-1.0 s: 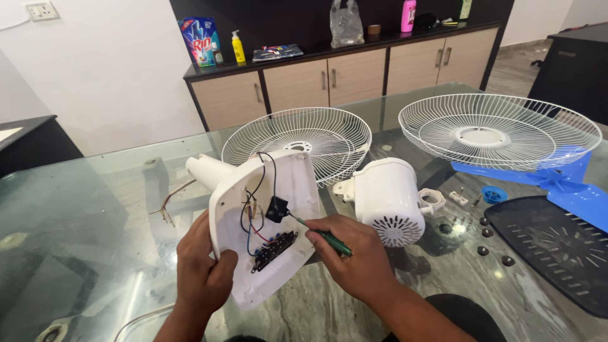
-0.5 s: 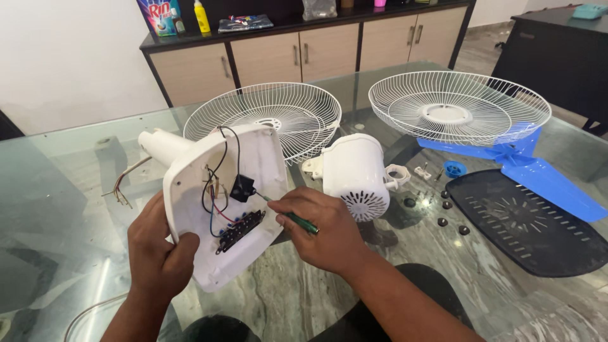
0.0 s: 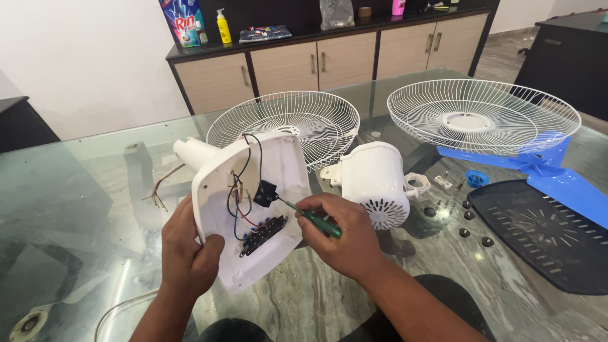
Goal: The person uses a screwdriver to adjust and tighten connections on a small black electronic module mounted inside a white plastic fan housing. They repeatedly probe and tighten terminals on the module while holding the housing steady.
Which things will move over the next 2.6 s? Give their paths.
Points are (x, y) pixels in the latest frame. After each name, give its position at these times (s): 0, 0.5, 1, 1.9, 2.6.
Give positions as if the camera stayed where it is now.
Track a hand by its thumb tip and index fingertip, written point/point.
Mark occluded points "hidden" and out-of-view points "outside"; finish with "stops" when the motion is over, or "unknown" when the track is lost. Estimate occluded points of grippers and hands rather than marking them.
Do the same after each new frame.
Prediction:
green-handled screwdriver: (312, 219) (311, 215) (307, 220) (311, 231) (305, 228)
left hand: (211, 241)/(217, 196) (212, 241)/(219, 204) (208, 237)/(214, 202) (210, 235)/(214, 212) (201, 232)/(199, 218)
right hand: (301, 221)/(300, 207) (300, 218)/(299, 206) (293, 224)/(294, 211) (297, 229)/(296, 225) (292, 229)/(290, 219)

